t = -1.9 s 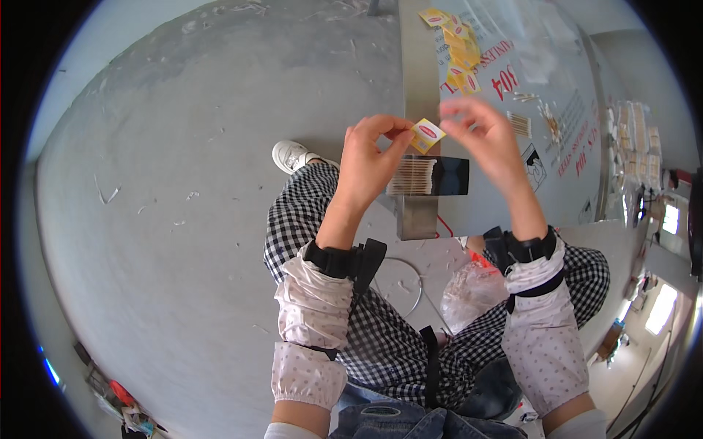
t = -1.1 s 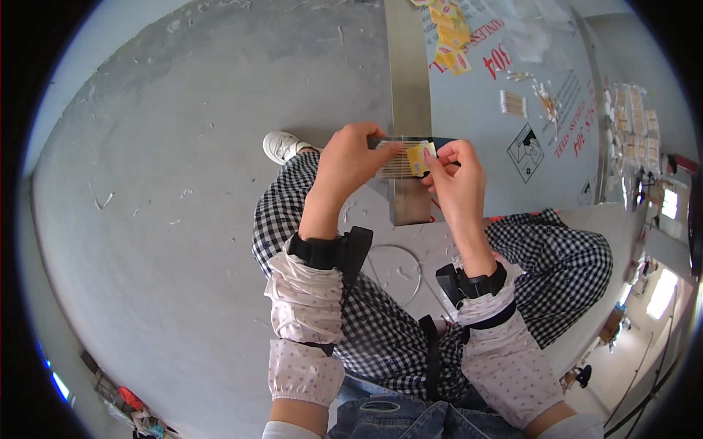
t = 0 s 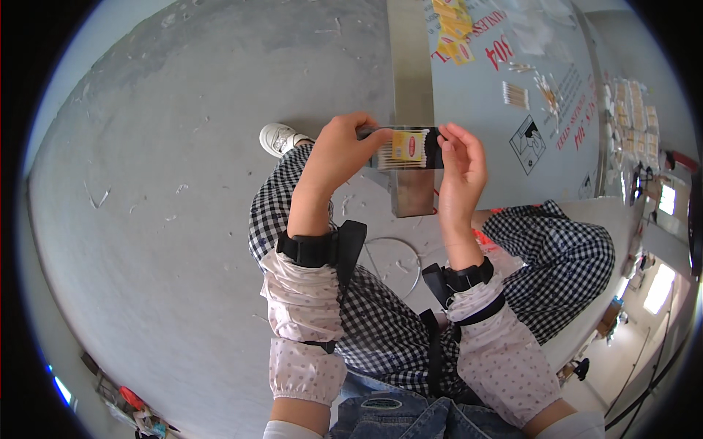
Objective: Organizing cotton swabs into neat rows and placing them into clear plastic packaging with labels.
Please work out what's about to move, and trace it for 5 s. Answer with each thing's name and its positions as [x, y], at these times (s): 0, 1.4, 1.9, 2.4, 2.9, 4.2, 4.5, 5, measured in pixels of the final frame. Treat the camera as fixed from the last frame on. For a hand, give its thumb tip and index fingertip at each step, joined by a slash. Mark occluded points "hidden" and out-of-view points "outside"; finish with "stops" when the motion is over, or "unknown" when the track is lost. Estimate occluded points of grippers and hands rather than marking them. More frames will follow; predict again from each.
yellow paper label: [408, 145] [403, 145] [399, 146] [380, 146] stops
row of cotton swabs: [402, 151] [403, 151] [405, 148] [383, 149] stops
left hand: [389, 134]/[374, 133] [385, 139]/[371, 137] [384, 140]/[367, 138] [355, 97]/[350, 86] [448, 138]/[454, 127] [459, 138]/[472, 127] [465, 107]/[472, 66] [478, 71]/[473, 41]
right hand: [446, 140]/[449, 126] [456, 129]/[448, 115] [447, 133]/[440, 117] unknown

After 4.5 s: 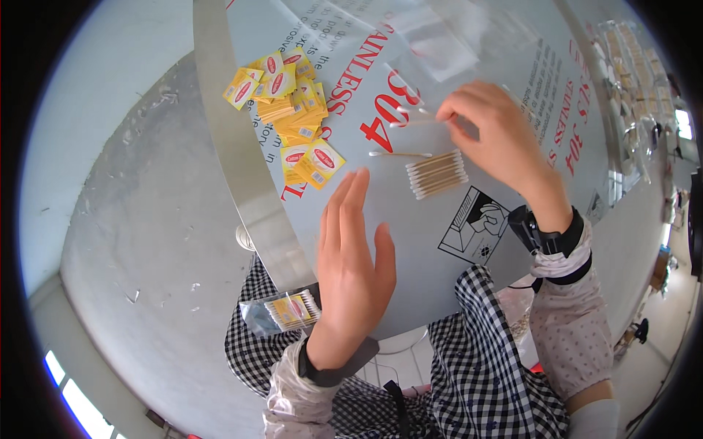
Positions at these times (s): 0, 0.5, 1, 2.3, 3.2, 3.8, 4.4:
single cotton swab: [417, 123] [414, 138] hidden hidden hidden hidden hidden
single cotton swab: hidden [424, 106] [415, 142] hidden hidden hidden hidden
single cotton swab: hidden hidden hidden hidden [507, 157] [498, 167] [400, 183]
left hand: [375, 227]/[362, 172] [385, 159]/[365, 113] [396, 170]/[390, 132] [381, 165]/[365, 129] [331, 268]/[321, 237] [374, 280]/[375, 258] [359, 262]/[331, 219]
right hand: [457, 120]/[455, 114] [463, 113]/[456, 104] [441, 143]/[436, 137] [497, 154]/[465, 121] [529, 162]/[536, 142] [510, 172]/[518, 169] [421, 182]/[424, 179]

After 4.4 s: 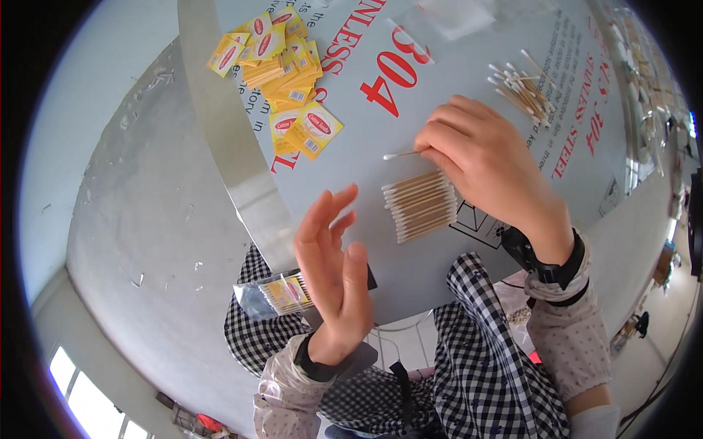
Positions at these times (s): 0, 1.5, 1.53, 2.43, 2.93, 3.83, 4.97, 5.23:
pair of cotton swabs: hidden hidden hidden hidden hidden hidden [422, 176] [427, 159]
right hand: [431, 153]/[435, 149] [483, 217]/[468, 218] [482, 218]/[467, 218] [478, 217]/[462, 214] [476, 212]/[460, 206] [472, 201]/[456, 189] [459, 178]/[450, 172] [456, 152]/[459, 150]

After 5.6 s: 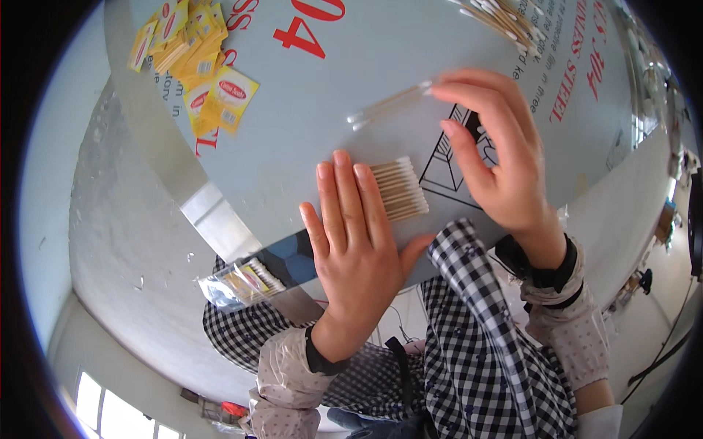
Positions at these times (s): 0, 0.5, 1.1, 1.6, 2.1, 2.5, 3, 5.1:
row of cotton swabs: [393, 190] [379, 198] [379, 239] [362, 245] [354, 248] [377, 241] [330, 262] [343, 231]
left hand: [434, 227]/[357, 165] [424, 220]/[353, 172] [384, 245]/[310, 184] [289, 258]/[301, 146] [332, 299]/[313, 174] [285, 301]/[275, 193] [245, 289]/[246, 193] [428, 265]/[397, 218]

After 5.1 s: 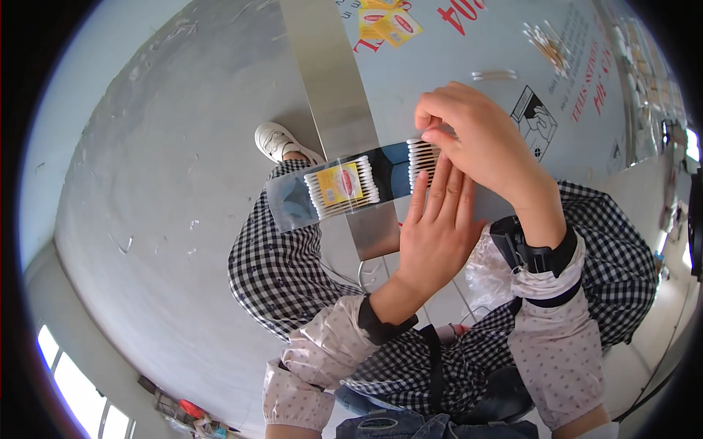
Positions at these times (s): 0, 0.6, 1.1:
left hand: [479, 224]/[466, 168] [482, 218]/[472, 164] [479, 206]/[480, 158]
right hand: [437, 129]/[437, 121] [442, 128]/[442, 121] [519, 60]/[516, 55]

